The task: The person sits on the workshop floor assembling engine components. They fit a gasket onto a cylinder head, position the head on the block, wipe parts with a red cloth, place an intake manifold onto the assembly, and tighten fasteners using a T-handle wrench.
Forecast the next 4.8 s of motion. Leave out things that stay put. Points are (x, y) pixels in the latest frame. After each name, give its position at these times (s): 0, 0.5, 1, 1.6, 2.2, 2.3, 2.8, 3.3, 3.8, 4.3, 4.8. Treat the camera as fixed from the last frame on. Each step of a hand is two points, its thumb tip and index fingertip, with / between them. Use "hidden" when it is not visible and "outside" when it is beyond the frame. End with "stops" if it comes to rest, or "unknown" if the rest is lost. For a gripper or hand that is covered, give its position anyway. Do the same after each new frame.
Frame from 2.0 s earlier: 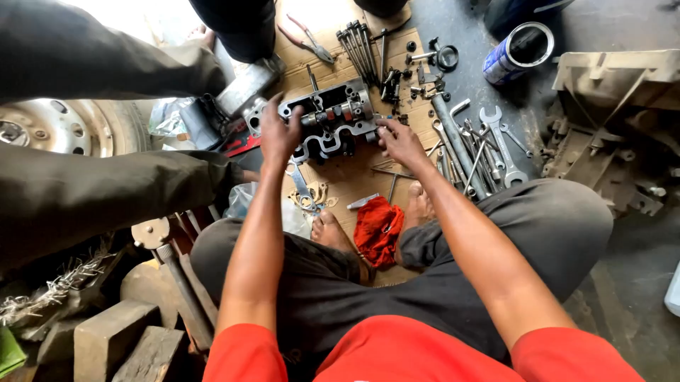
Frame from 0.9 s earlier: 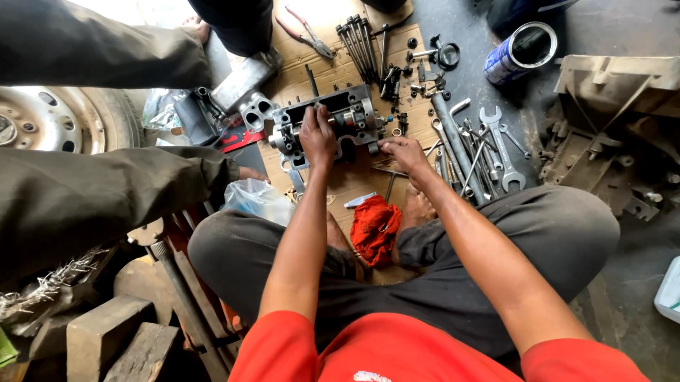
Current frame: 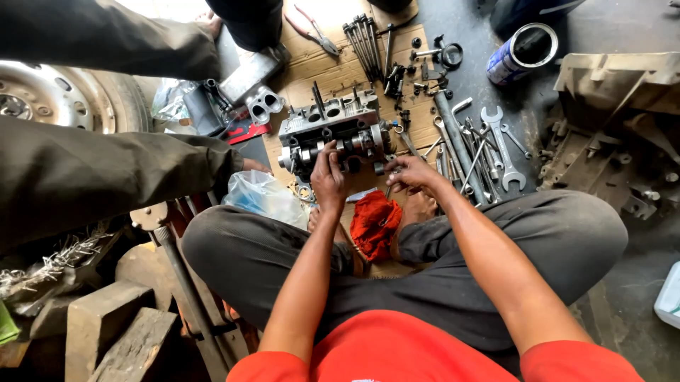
aluminium cylinder head: (333, 132) (324, 147) (324, 158) (325, 157) (319, 161) (317, 160) (326, 151) (319, 130) (317, 128) (317, 138) (317, 138)
small metal camshaft cap: (382, 168) (389, 180) (387, 185) (384, 152) stops
left hand: (333, 151)/(335, 143) (331, 182)/(325, 169) (330, 192)/(325, 192) (330, 190)/(331, 191) (329, 188)/(342, 188) (328, 186)/(343, 187) (340, 186)/(347, 190) (348, 166)/(348, 169) (354, 163)/(340, 165) (355, 193)/(343, 202) (169, 222)/(169, 212)
right hand: (390, 178)/(385, 169) (389, 193)/(386, 188) (397, 205)/(388, 196) (395, 153)/(396, 156) (316, 118)/(312, 120) (312, 129)/(308, 132) (300, 127)/(316, 132) (301, 106)/(312, 111) (295, 129)/(303, 112) (316, 134)/(324, 136) (381, 228)/(379, 226)

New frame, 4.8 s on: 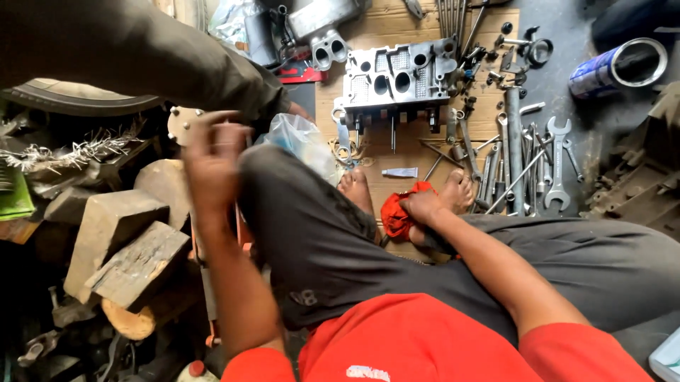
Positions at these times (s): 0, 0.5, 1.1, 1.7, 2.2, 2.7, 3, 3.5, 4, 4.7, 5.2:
flat metal two-hole gasket: (342, 129) (342, 129) (342, 129) (335, 144) (323, 150) (378, 127) (430, 75) (430, 33) (420, 23) (415, 19) (414, 20)
red cloth: (402, 211) (415, 196) (398, 224) (413, 212) stops
clear plastic bag of parts: (297, 143) (277, 180) (276, 158) (299, 138) stops
left hand: (233, 123)/(232, 115) (309, 210)/(294, 190) (280, 193)/(279, 190) (227, 193)/(216, 186) (233, 183)/(219, 177) (341, 76)/(338, 59) (360, 51)/(362, 67) (357, 47)/(361, 54) (351, 62)/(355, 51) (352, 71)/(348, 47) (354, 74)/(351, 51)
right hand: (405, 208)/(403, 205) (408, 214)/(416, 212) (404, 215)/(411, 206) (350, 171)/(358, 175) (334, 176)/(336, 181) (419, 157)/(414, 156) (482, 72)/(481, 78) (483, 51)/(482, 36) (468, 51)/(465, 37) (459, 62)/(461, 42) (459, 70)/(458, 48)

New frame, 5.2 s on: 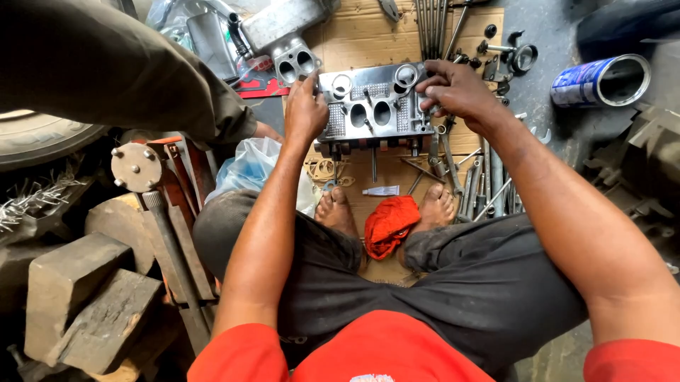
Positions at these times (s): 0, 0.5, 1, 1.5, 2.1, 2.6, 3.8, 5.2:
left hand: (319, 95)/(314, 69) (315, 103)/(311, 79) (312, 102)/(313, 78) (312, 103)/(311, 78) (308, 105)/(309, 74) (304, 104)/(304, 73) (310, 106)/(303, 74) (312, 105)/(316, 85)
right hand: (431, 92)/(429, 64) (422, 95)/(420, 72) (418, 100)/(420, 73) (424, 99)/(424, 70) (424, 103)/(420, 73) (428, 104)/(426, 74) (430, 107)/(420, 75) (415, 114)/(415, 96)

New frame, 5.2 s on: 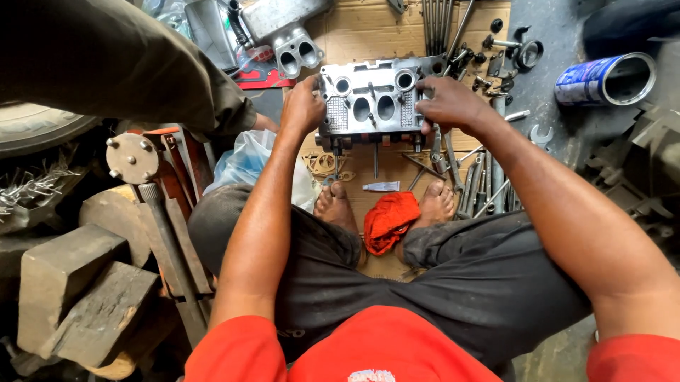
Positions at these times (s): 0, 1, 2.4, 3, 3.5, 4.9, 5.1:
flat metal two-hole gasket: (373, 79) (375, 76) (364, 68) (382, 52) (413, 30) (369, 76) (369, 75)
left hand: (315, 96)/(320, 76) (317, 94)/(322, 79) (320, 20)/(320, 9) (361, 19)/(362, 11) (405, 41)/(411, 13) (313, 88)/(320, 67) (315, 90)/(321, 69)
right hand: (420, 107)/(420, 89) (424, 92)/(422, 85) (415, 79)/(413, 66) (394, 62)/(395, 30) (437, 17)/(425, 25) (425, 72)/(419, 92) (426, 74)/(422, 93)

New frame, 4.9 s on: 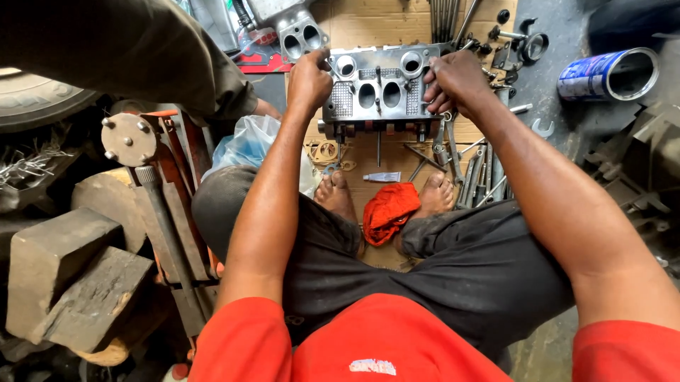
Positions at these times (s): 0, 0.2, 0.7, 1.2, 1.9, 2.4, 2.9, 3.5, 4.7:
flat metal two-hole gasket: (378, 60) (378, 60) (382, 66) (384, 64) (382, 65) (380, 65) (381, 65) (379, 64) (382, 24)
left hand: (319, 71)/(327, 49) (321, 73)/(328, 52) (320, 72)/(325, 49) (320, 73)/(324, 44) (322, 71)/(324, 42) (321, 72)/(326, 40) (321, 69)/(324, 39) (322, 69)/(323, 39) (363, 39)/(361, 6)
right hand: (437, 59)/(428, 79) (437, 61)/(431, 81) (478, 32)/(475, 27) (465, 66)/(456, 45) (437, 79)/(444, 55) (428, 71)/(435, 54) (429, 72)/(442, 57) (431, 66)/(436, 52) (423, 36)/(426, 16)

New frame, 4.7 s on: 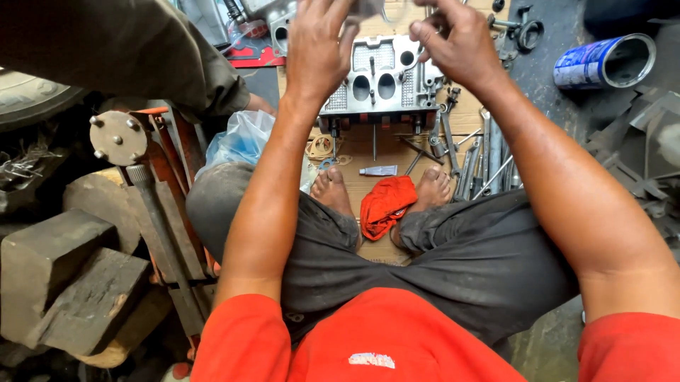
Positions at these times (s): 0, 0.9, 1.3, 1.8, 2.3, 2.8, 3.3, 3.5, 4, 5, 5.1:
flat metal two-hole gasket: (374, 8) (382, 50) (375, 54) stops
left hand: (356, 27)/outside (349, 56)/(364, 35) (336, 41)/(343, 6) (318, 34)/(309, 7) (305, 74)/(294, 54) (292, 164)/(299, 145) (325, 159)/(321, 156) (340, 173)/(333, 168) (501, 228)/(510, 192) (289, 94)/(280, 98) (288, 128)/(282, 133)
right hand: (416, 22)/(419, 2) (426, 70)/(427, 37) (431, 61)/(433, 29) (449, 46)/(454, 22) unknown

